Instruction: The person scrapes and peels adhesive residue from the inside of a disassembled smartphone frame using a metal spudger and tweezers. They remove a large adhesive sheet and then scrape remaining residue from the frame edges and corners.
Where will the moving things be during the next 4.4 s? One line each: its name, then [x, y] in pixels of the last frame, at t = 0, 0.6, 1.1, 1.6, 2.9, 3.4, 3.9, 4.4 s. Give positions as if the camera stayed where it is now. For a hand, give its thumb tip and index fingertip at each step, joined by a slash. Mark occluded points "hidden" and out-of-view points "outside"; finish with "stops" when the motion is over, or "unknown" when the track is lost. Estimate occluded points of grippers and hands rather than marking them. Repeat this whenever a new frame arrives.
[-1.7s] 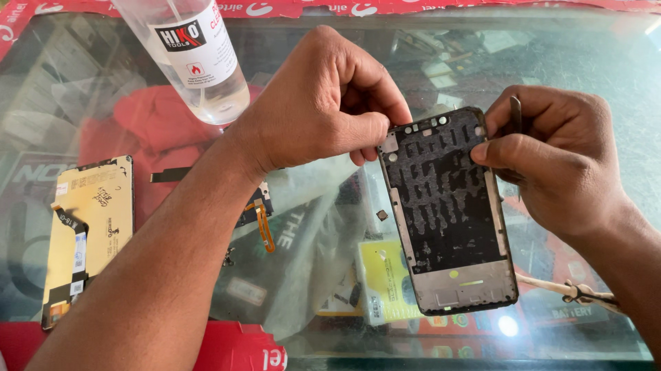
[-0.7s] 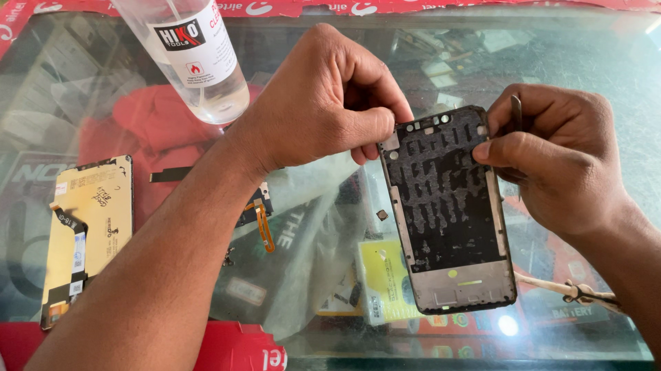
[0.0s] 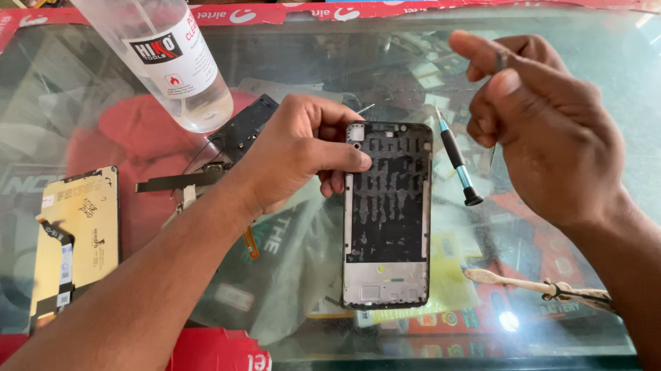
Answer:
smartphone frame: [387, 214] [402, 229] [408, 235] [404, 230] [391, 180] [392, 184] [415, 227] [428, 236]
metal tweezers: [498, 103] [567, 108] [477, 145] [418, 291] [435, 309] [370, 328] [527, 200] [525, 192]
left hand: [373, 162]/[374, 156] [373, 182]/[357, 176] [377, 188]/[362, 185] [380, 177]/[368, 174] [366, 133]/[365, 127] [365, 134]/[369, 129] [390, 176]/[376, 170] [408, 183]/[400, 173]
right hand: [514, 70]/[462, 49] [540, 74]/[453, 108] [474, 118]/[449, 135] [419, 217]/[408, 202] [437, 287]/[405, 270] [416, 273]/[411, 263] [434, 157]/[450, 149] [433, 155]/[442, 153]

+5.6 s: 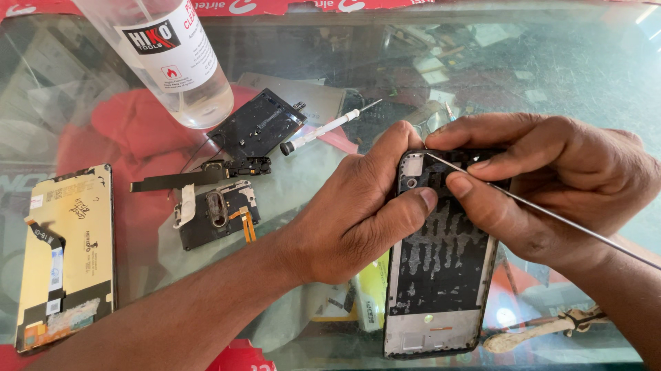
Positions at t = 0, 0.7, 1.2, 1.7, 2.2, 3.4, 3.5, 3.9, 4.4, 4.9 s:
metal tweezers: [542, 210] [543, 208] [543, 200] [541, 205] [542, 204] [541, 197] stops
left hand: [429, 194]/[421, 171] [426, 196]/[419, 166] [422, 192]/[418, 162] [426, 193]/[422, 161] [431, 195]/[424, 157] [436, 194]/[417, 149] [432, 195]/[419, 154] [434, 196]/[421, 157] [434, 199]/[423, 147] [426, 209]/[408, 136]
right hand: [461, 175]/[483, 169] [461, 174]/[483, 169] [466, 173]/[478, 168] [465, 173]/[483, 172] [464, 170]/[478, 178] [461, 169]/[484, 176] [460, 169]/[479, 175] [460, 167]/[477, 172] [471, 164]/[498, 168] [465, 169]/[490, 174]

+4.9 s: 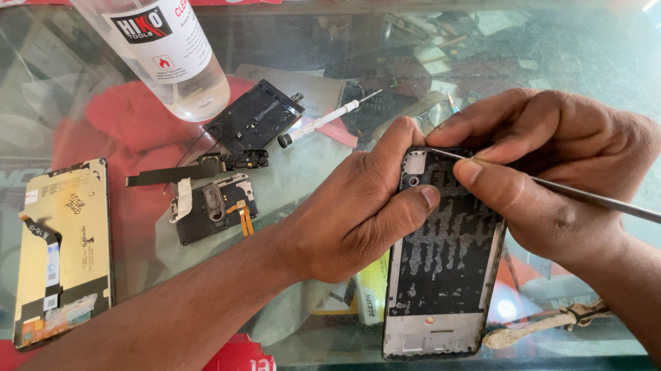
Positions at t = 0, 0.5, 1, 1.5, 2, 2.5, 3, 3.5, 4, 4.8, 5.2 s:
metal tweezers: [547, 184] [548, 183] [554, 185] [557, 191] [559, 177] [561, 168] [560, 166] [555, 168] [551, 171] [547, 168] [543, 168]
left hand: [428, 202]/[409, 128] [433, 198]/[419, 140] [428, 201]/[411, 135] [435, 209]/[418, 118] [434, 203]/[422, 129] [433, 210]/[414, 128] [431, 209]/[412, 128] [432, 208]/[421, 125] stops
right hand: [468, 161]/[494, 166] [460, 162]/[477, 169] [472, 156]/[497, 161] [473, 166]/[495, 168] [480, 158]/[496, 162] [484, 159]/[497, 167] [483, 154]/[500, 167] [472, 158]/[495, 167] [468, 162]/[489, 170] [461, 163]/[479, 169] [457, 164]/[473, 168]

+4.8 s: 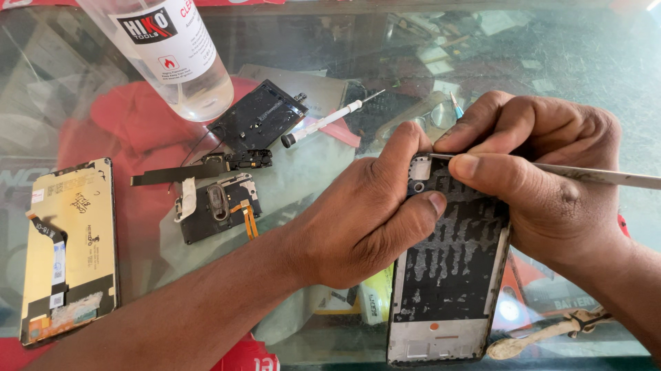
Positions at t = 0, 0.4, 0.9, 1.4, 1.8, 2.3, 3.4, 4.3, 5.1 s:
metal tweezers: [552, 170] [548, 170] [561, 168] [557, 170] [550, 174] [543, 177] [555, 176] [551, 182] [560, 208]
left hand: [434, 213]/[419, 126] [434, 210]/[423, 126] [436, 210]/[418, 126] [434, 200]/[425, 153] [433, 205]/[424, 147] [433, 217]/[416, 132] [435, 222]/[418, 133] [437, 213]/[424, 133] [431, 198]/[426, 146]
right hand: [465, 164]/[483, 170] [461, 165]/[477, 170] [482, 165]/[495, 168] [474, 159]/[493, 169] [464, 159]/[487, 171] [452, 164]/[470, 170] [475, 163]/[494, 173] [467, 160]/[494, 165] [474, 160]/[508, 158]

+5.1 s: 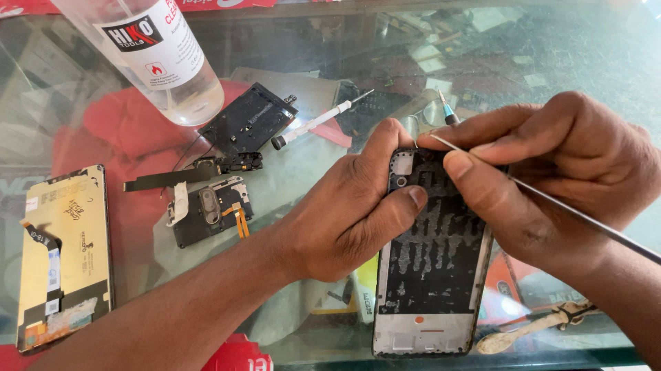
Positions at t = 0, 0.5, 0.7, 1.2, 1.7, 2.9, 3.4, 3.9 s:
metal tweezers: [547, 199] [538, 206] [536, 210] [530, 207] [526, 182] [528, 183] [535, 179] [541, 174]
left hand: [422, 194]/[416, 143] [417, 189]/[409, 153] [418, 193]/[407, 155] [422, 195]/[406, 156] [423, 203]/[411, 139] [427, 200]/[414, 153] [428, 200]/[415, 155] [428, 199]/[417, 149]
right hand: [463, 154]/[496, 152] [444, 160]/[454, 151] [459, 166]/[463, 161] [439, 166]/[454, 166] [434, 159]/[447, 161] [435, 173]/[453, 173] [447, 181]/[461, 182] [459, 181]/[470, 182]

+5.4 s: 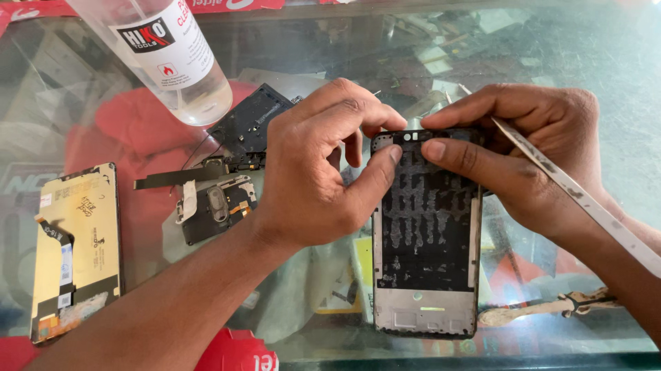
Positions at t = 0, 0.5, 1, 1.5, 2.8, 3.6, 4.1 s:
smartphone frame: [428, 233] [423, 245] [422, 244] [427, 238] [424, 226] [391, 214] [405, 219]
metal tweezers: [563, 182] [567, 196] [565, 194] [554, 187] [557, 186] [590, 145] [542, 187]
left hand: [391, 143]/[394, 135] [390, 132]/[386, 140] [388, 126]/[378, 142] [351, 89]/[345, 119] [377, 97]/[377, 116] [352, 116]/[352, 134] [364, 124]/[353, 143]
right hand: [431, 147]/[432, 130] [428, 159]/[429, 139] [427, 159]/[427, 139] [425, 152]/[425, 133] [430, 143]/[431, 125] [479, 118]/[446, 111] [458, 113]/[460, 114]

